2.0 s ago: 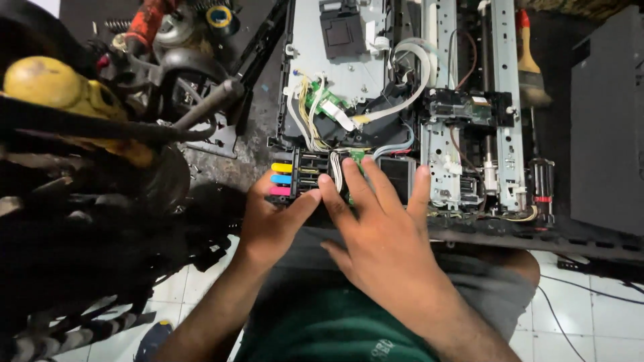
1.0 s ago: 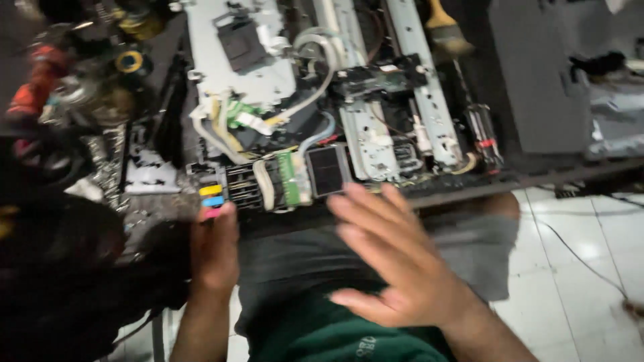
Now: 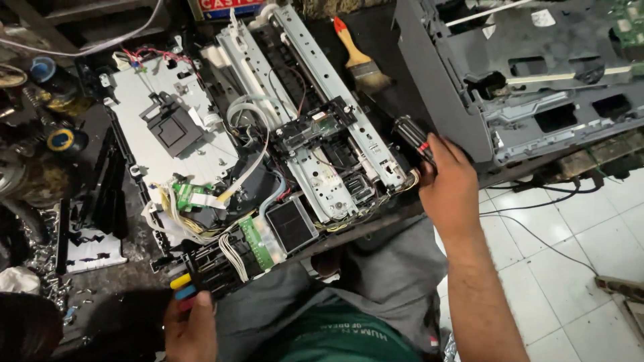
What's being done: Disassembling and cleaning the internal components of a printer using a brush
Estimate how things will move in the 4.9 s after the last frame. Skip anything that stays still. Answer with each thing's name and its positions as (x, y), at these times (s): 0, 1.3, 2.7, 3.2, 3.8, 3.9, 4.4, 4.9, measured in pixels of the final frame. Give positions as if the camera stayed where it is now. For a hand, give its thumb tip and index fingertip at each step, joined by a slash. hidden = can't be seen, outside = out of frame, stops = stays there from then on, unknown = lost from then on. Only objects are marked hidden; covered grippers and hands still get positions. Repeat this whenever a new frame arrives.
left hand: (201, 298)/(186, 289) (216, 317)/(213, 280) (128, 223)/(97, 191) (173, 293)/(164, 268) (191, 294)/(189, 269) (190, 286)/(189, 266) (169, 285)/(175, 264) (148, 239)/(150, 215)
right hand: (430, 166)/(431, 135) (375, 277)/(390, 221) (361, 279)/(355, 232) (429, 180)/(421, 148) (448, 224)/(445, 196) (449, 152)/(447, 125) (356, 68)/(366, 50) (439, 239)/(431, 224)

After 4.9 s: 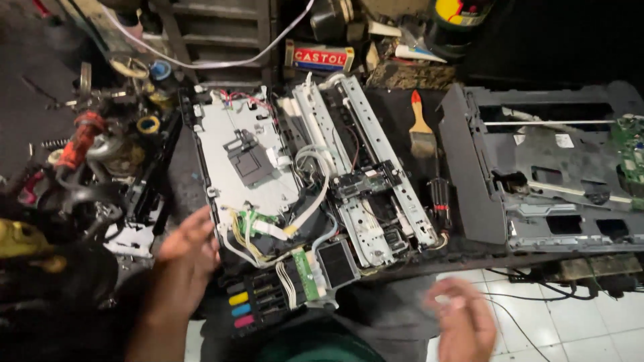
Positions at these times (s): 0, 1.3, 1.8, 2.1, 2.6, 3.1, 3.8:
open printer chassis with colored ink caps: (312, 186) (305, 194) (307, 193) (313, 201) (309, 196) (312, 194) (312, 209)
left hand: (209, 229)/(210, 208) (205, 255)/(200, 242) (234, 281)/(225, 255) (250, 296)/(246, 271) (189, 238)/(165, 197) (175, 210)/(142, 178) (176, 238)/(136, 209)
right hand: (452, 300)/(446, 285) (417, 292)/(404, 255) (425, 269)/(412, 233) (423, 283)/(421, 238) outside/(404, 281) (338, 333)/(394, 275) (366, 341)/(413, 275)

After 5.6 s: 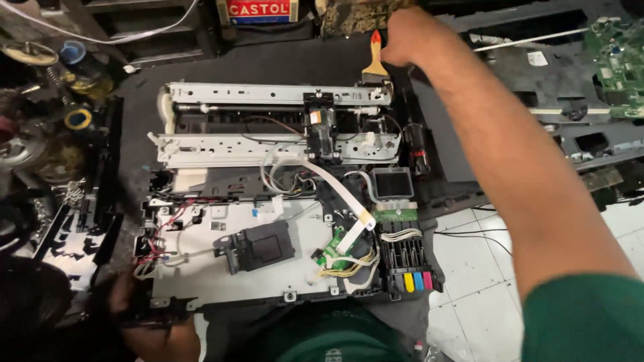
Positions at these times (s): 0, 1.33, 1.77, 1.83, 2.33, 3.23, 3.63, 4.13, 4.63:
open printer chassis with colored ink caps: (282, 196) hidden hidden hidden (285, 197) (271, 212) (277, 222) (271, 215) (265, 209)
wooden paintbrush with red tip: (376, 64) (418, 83) (435, 134) stops
right hand: (383, 56)/(404, 47) (426, 101)/(430, 94) (469, 302)/(483, 230) (450, 309)/(468, 237) (466, 256)/(435, 202) (460, 226)/(427, 195) (463, 241)/(438, 193) (438, 263)/(450, 210) (428, 252)/(444, 212)

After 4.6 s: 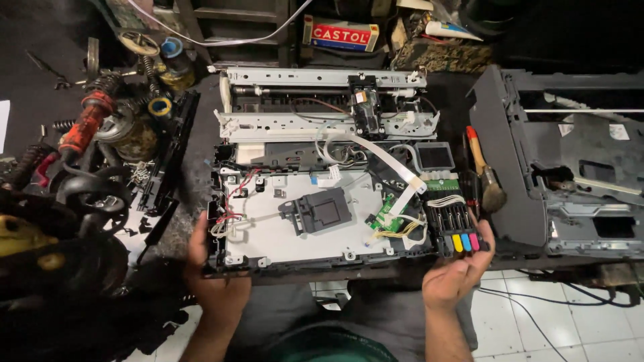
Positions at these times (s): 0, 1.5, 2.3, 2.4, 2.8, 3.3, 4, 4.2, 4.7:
left hand: (241, 245)/(201, 217) (174, 268)/(167, 227) (156, 251)/(159, 239) (155, 245)/(162, 238) (153, 251)/(158, 237) (152, 253)/(150, 232) (227, 234)/(199, 218) (229, 237)/(202, 215) (229, 268)/(176, 232)
right hand: (461, 258)/(482, 224) (489, 276)/(478, 222) (479, 227)/(491, 192) (480, 229)/(488, 193) (480, 262)/(489, 207) (443, 240)/(456, 215) (422, 250)/(439, 206) (418, 249)/(434, 210) (416, 248)/(430, 212)

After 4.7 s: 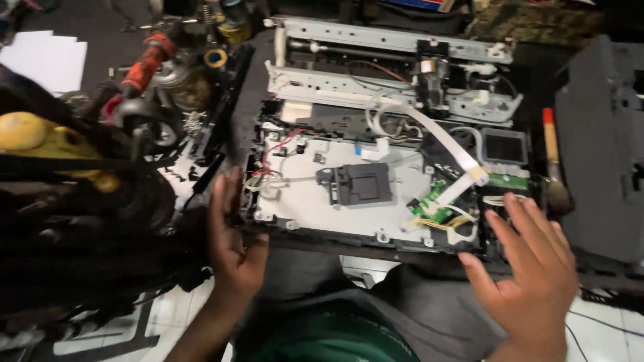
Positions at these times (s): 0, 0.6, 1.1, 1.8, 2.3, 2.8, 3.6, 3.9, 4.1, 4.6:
thin translucent encoder strip: hidden hidden hidden hidden (497, 213) (447, 138) (452, 194) (457, 221) (632, 249) hidden
left hand: (261, 228)/(217, 182) (259, 234)/(254, 196) (251, 259)/(242, 244) (291, 250)/(278, 243) (503, 119)/(630, 20) (468, 47)/outside (446, 191)/(479, 129) (337, 228)/(351, 191) (265, 220)/(279, 214) (262, 219)/(233, 180)
right hand: (463, 250)/(489, 213) (462, 248)/(488, 213) (464, 247)/(487, 216) (500, 263)/(524, 235) (490, 313)/(458, 237) (443, 293)/(426, 235) (439, 238)/(435, 217) (466, 243)/(464, 220) (626, 247)/(643, 222) (619, 68)/(617, 55)

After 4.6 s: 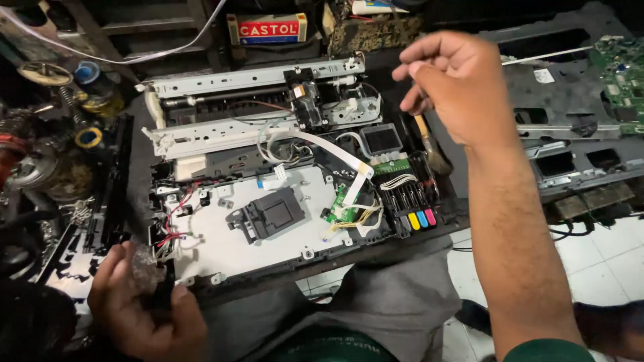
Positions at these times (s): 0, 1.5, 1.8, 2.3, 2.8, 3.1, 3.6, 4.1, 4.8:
thin translucent encoder strip: hidden (405, 198) hidden hidden hidden hidden (540, 57) (303, 238) (303, 238)
left hand: (172, 287)/(122, 262) (179, 274)/(143, 249) (172, 281)/(136, 255) (171, 304)/(128, 260) (113, 279)/(128, 252) (133, 274)/(133, 248) (175, 283)/(138, 254) (175, 287)/(139, 258) (175, 290)/(140, 257)
right hand: (412, 66)/(406, 58) (427, 131)/(422, 106) (540, 81)/(533, 38) (556, 68)/(605, 19) (432, 108)/(422, 93) (424, 122)/(413, 105) (579, 128)/(563, 15) (386, 180)/(385, 141) (395, 211)/(398, 170)

